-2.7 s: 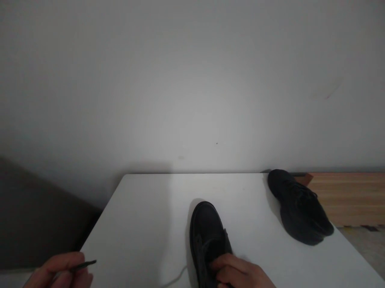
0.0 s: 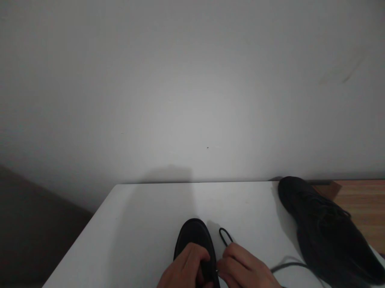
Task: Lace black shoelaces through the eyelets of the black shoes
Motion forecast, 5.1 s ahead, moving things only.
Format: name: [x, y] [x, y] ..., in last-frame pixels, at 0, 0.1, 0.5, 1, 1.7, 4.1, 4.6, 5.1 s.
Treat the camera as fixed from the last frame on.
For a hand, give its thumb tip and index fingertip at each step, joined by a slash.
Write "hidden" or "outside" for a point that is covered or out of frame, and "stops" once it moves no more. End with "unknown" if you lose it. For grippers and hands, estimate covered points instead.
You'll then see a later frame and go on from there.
black shoelace: hidden hidden [229, 270] outside outside hidden hidden hidden
black leather shoe: hidden hidden [199, 261] [194, 282] outside outside stops

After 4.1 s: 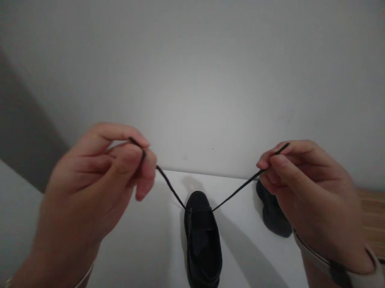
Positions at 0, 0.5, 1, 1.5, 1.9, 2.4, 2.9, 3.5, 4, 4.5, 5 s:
black shoelace: [200, 210] [221, 203] [220, 186] [225, 184] [224, 184] [201, 201] [199, 208] [200, 207] stops
left hand: [154, 145]/[156, 144] [216, 140]/[217, 139] [249, 140]/[239, 139] [244, 170]/[238, 160] [241, 157]/[240, 160] [148, 153]/[145, 159] [134, 188]/[134, 190] [178, 211]/[183, 211] [187, 218]/[190, 219] [187, 214]/[192, 215] [187, 213]/[193, 215]
right hand: [268, 157]/[275, 155] [242, 149]/[248, 146] [230, 160]/[238, 153] [230, 145]/[243, 150] [228, 150]/[234, 152] [283, 164]/[286, 165] [281, 201]/[281, 201] [230, 209]/[229, 212] [217, 212]/[216, 215] [216, 213]/[213, 216] [214, 217]/[212, 212]

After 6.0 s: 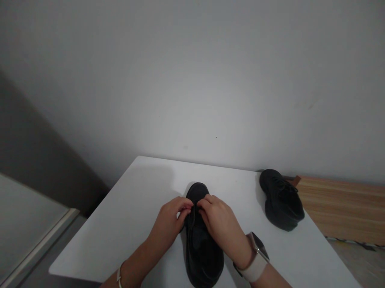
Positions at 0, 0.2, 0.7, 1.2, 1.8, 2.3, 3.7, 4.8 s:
black shoelace: [196, 206] [194, 206] [208, 202] [217, 214] [205, 207] [212, 211] [186, 215] [224, 222]
left hand: [188, 210]/[194, 209] [188, 209]/[194, 209] [196, 203]/[203, 207] [191, 183]/[200, 195] [195, 204]/[195, 204] [192, 205]/[192, 212] [167, 211]/[173, 200] [222, 184]/[220, 187]
right hand: [203, 209]/[197, 212] [201, 209]/[196, 212] [224, 200]/[218, 202] [271, 197]/[268, 197] [215, 210]/[213, 211] [232, 201]/[222, 201] [211, 207]/[204, 209] [228, 182]/[207, 171]

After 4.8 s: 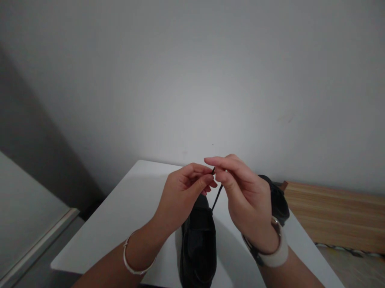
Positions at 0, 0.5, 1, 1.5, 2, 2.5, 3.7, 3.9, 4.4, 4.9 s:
black shoelace: [215, 198] [211, 192] [211, 193] [207, 200] [199, 211] [200, 211] [202, 212] [203, 211] [203, 213] [209, 210]
left hand: [215, 175]/[214, 178] [224, 194]/[224, 199] [215, 180]/[217, 186] [182, 170]/[184, 177] [163, 200]/[167, 199] [180, 216]/[183, 218] [186, 217]/[192, 220] [192, 221]/[197, 214] [191, 220]/[196, 225] [196, 195]/[201, 200]
right hand: [218, 169]/[204, 161] [213, 167]/[201, 168] [216, 187]/[215, 179] [248, 178]/[245, 179] [248, 202]/[245, 201] [227, 215]/[221, 217] [216, 218]/[211, 220] [214, 226]/[207, 215] [214, 224]/[203, 225] [227, 193]/[225, 195]

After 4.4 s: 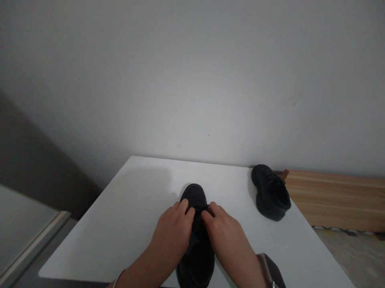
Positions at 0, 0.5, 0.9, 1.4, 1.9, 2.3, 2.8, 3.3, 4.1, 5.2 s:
black shoelace: [199, 210] [202, 214] [199, 206] [195, 199] [196, 211] [195, 203] [198, 210] [198, 210] [198, 213] [198, 214]
left hand: [186, 218]/[192, 222] [186, 197]/[193, 204] [196, 205]/[202, 196] [192, 203]/[196, 213] [202, 205]/[207, 217] [199, 203]/[198, 223] [206, 212]/[210, 224] [186, 200]/[195, 206] [174, 209]/[174, 207] [186, 218]/[184, 224]
right hand: [211, 221]/[200, 222] [223, 193]/[221, 196] [197, 204]/[194, 214] [214, 191]/[215, 175] [198, 197]/[196, 194] [232, 192]/[232, 188] [209, 201]/[205, 196] [223, 195]/[222, 192] [222, 215]/[221, 217] [223, 221]/[223, 226]

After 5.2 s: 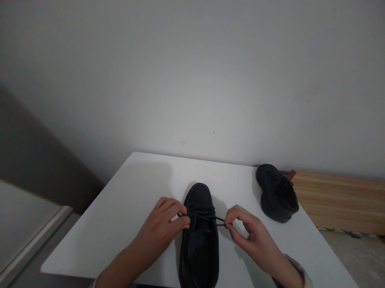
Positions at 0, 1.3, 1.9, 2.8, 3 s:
black shoelace: [203, 215] [205, 216] [205, 217] [201, 225] [200, 224]
left hand: [190, 220]/[188, 225] [198, 238]/[200, 228] [193, 230]/[197, 235] [204, 219]/[207, 224] [206, 229]/[204, 231]
right hand: [229, 223]/[228, 229] [220, 224]/[213, 225] [215, 233]/[208, 238] [199, 226]/[196, 228] [202, 221]/[198, 223]

